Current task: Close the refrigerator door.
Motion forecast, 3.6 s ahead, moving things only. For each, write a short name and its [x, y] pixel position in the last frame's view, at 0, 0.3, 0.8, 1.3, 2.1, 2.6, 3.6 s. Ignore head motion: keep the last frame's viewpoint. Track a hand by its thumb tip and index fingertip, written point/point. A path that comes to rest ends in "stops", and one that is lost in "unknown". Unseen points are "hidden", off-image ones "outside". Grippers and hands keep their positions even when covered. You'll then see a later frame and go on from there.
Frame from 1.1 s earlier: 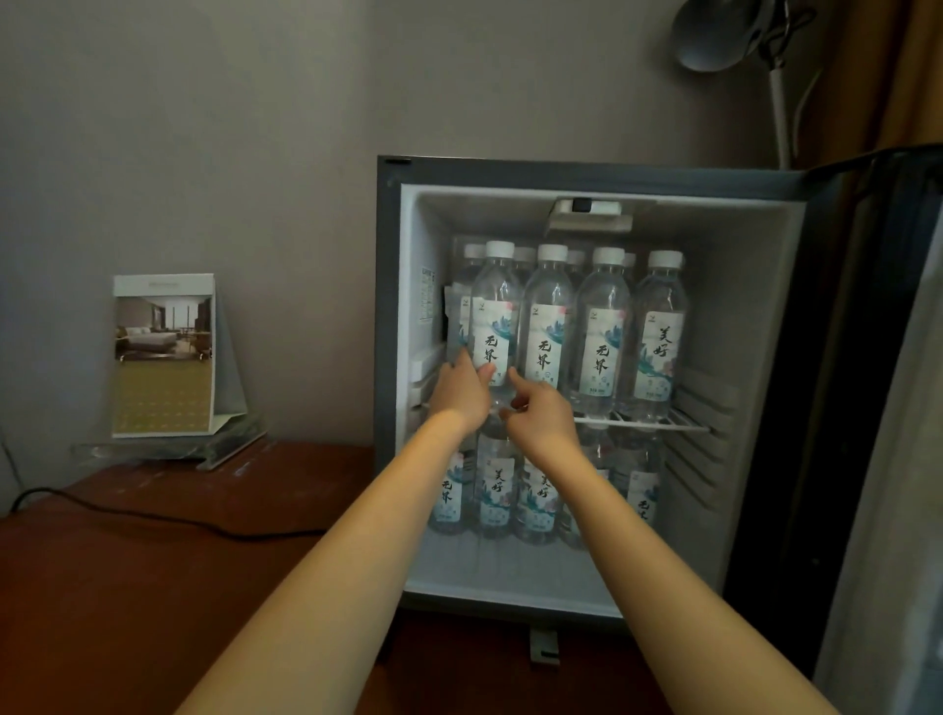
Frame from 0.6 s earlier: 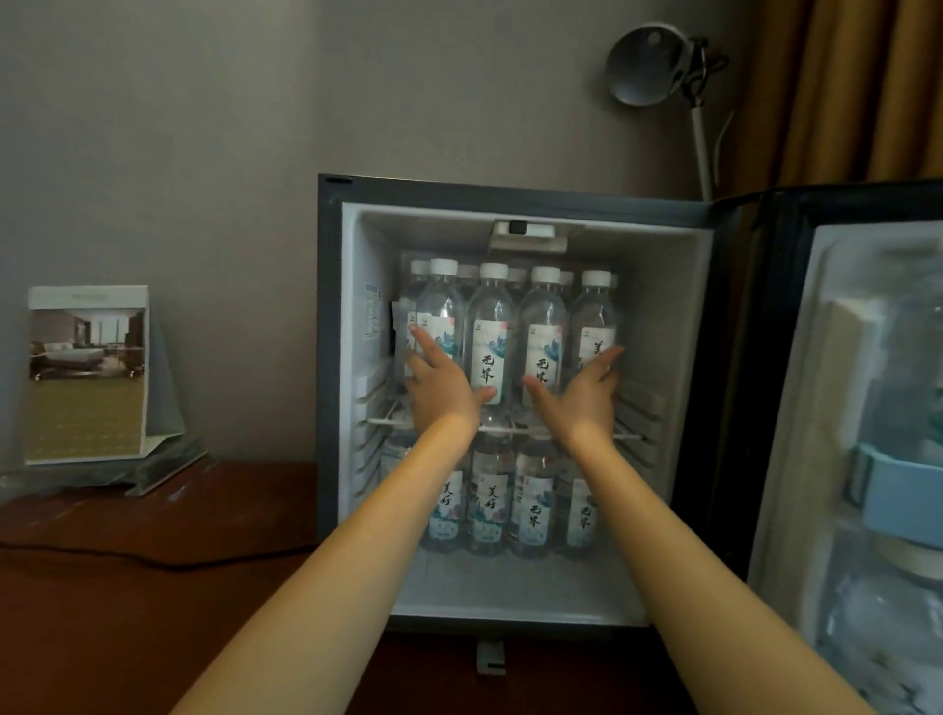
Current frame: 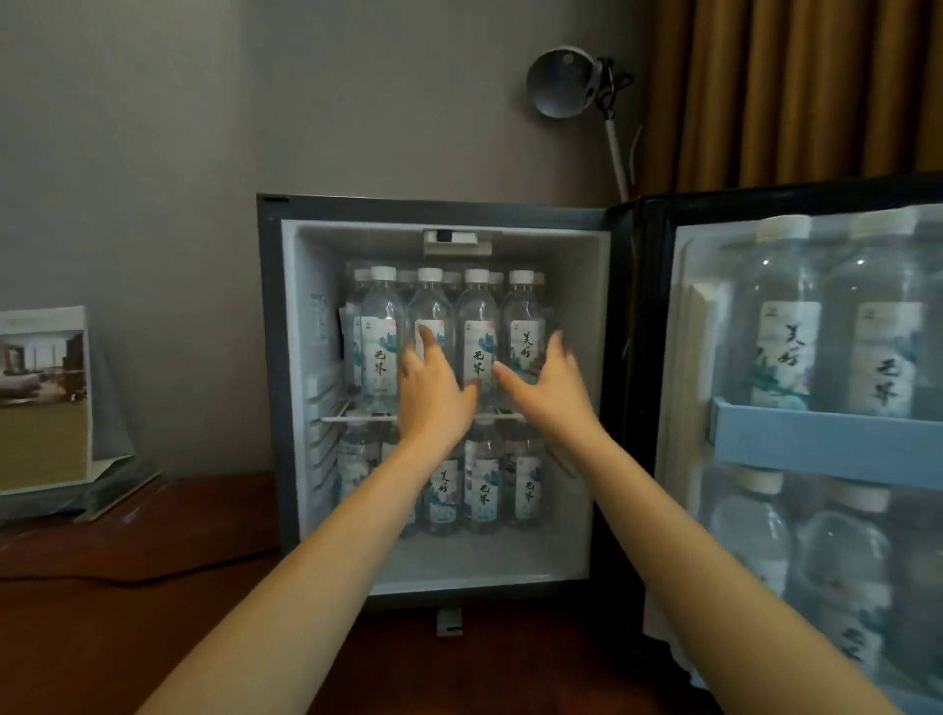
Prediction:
mini refrigerator door: [803, 435] [803, 435] [803, 435] [827, 458] outside outside [474, 459]
left hand: [477, 371]/[416, 319] [581, 371]/[564, 321] [908, 421]/[927, 401] outside outside unknown
right hand: [493, 359]/[560, 323] [676, 326]/[674, 306] outside outside outside unknown

